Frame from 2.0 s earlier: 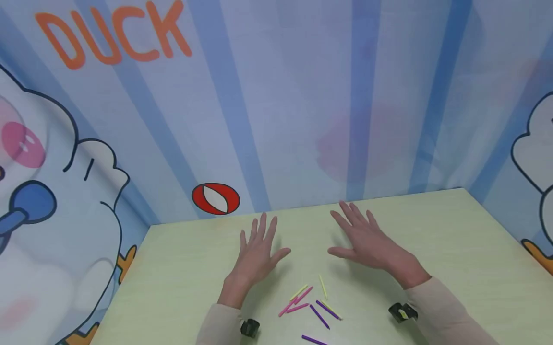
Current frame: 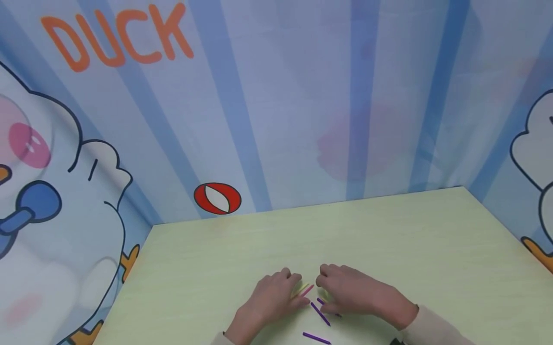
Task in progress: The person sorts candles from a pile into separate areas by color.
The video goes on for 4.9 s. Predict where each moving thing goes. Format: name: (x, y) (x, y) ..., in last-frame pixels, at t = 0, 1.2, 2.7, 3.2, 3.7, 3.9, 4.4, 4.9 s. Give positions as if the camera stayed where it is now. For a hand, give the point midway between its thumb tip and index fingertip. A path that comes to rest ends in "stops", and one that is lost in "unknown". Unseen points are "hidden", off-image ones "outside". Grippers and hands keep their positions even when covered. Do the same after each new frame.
purple candle: (327, 307) (322, 310) (319, 307) (318, 297) (315, 281) (316, 272) (316, 256) (314, 248)
pink candle: (307, 291) (309, 297) (308, 303) stops
left hand: (302, 281) (298, 293) stops
right hand: (318, 288) (323, 299) (321, 294) (322, 288) (319, 273) (320, 266) (319, 253) (317, 244)

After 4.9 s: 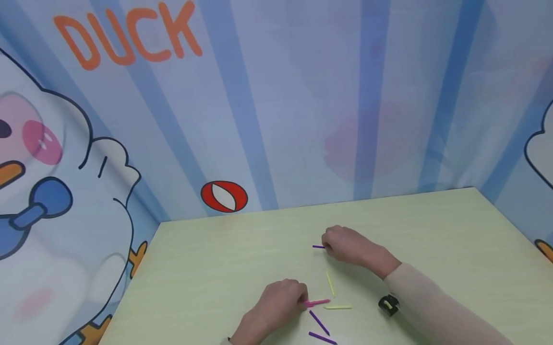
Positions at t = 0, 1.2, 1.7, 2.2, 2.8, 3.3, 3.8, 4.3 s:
purple candle: (321, 247) (313, 240) stops
right hand: (323, 243) (316, 235) (313, 234) (312, 235) (310, 234) (309, 238) (310, 248) (319, 265)

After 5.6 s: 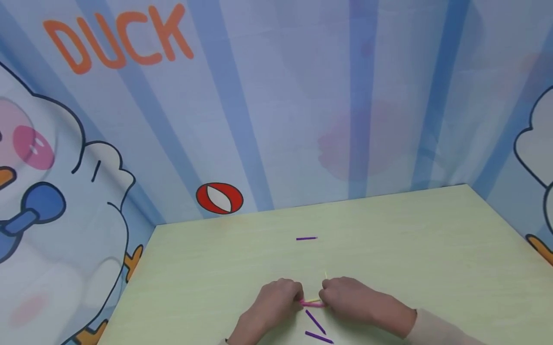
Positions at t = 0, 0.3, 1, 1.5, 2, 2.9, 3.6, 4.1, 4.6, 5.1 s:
pink candle: hidden hidden (289, 293) (274, 288) (254, 283) (243, 286) (243, 283) hidden hidden hidden
left hand: (299, 293) (299, 293) (288, 286) (275, 282) (256, 278) (246, 280) (247, 279) (248, 279) (251, 277) (274, 281)

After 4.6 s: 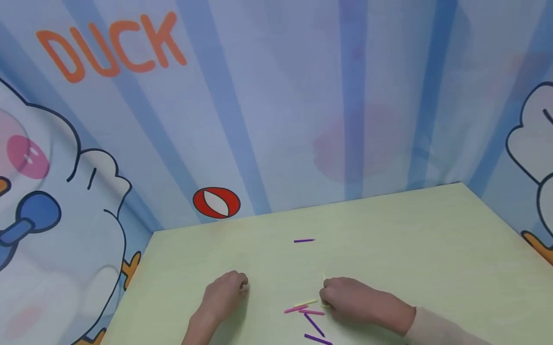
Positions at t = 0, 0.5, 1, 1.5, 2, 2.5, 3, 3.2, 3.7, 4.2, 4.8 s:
pink candle: (296, 309) (296, 309) (296, 309) (296, 309) (301, 309) (302, 307) (302, 305) (302, 304) (302, 304) (294, 300) (271, 293)
left hand: (249, 281) (273, 284) (289, 293) (295, 295) (296, 295) (296, 297) (297, 297) (296, 297) (295, 295) (290, 290) (269, 286)

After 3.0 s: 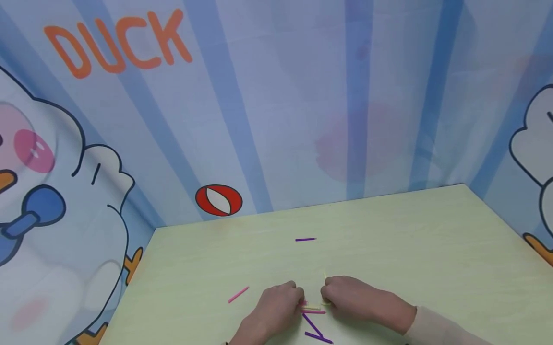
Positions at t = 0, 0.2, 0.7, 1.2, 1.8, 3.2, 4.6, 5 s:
pink candle: (303, 303) (303, 302) (303, 302) (295, 298) (272, 291) (251, 295) (250, 296) (247, 298)
left hand: (297, 295) (297, 295) (296, 294) (291, 289) (270, 284) (254, 286) stops

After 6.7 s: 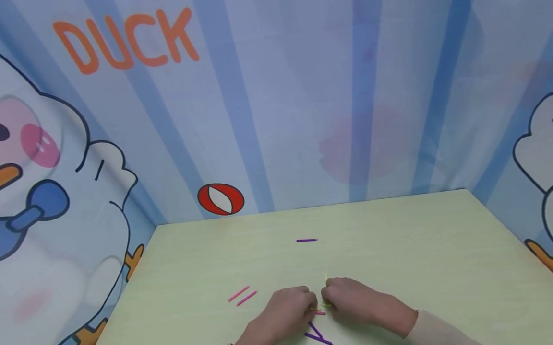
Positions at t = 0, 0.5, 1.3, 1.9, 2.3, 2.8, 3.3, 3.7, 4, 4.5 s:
pink candle: (319, 312) (319, 313) (316, 310) (315, 312) (317, 312) (318, 312) (303, 300) (288, 295) (276, 291) (258, 283)
left hand: (309, 298) (311, 300) (305, 291) (303, 289) (310, 300) (308, 300) (296, 290) (281, 287) (272, 285) (257, 280)

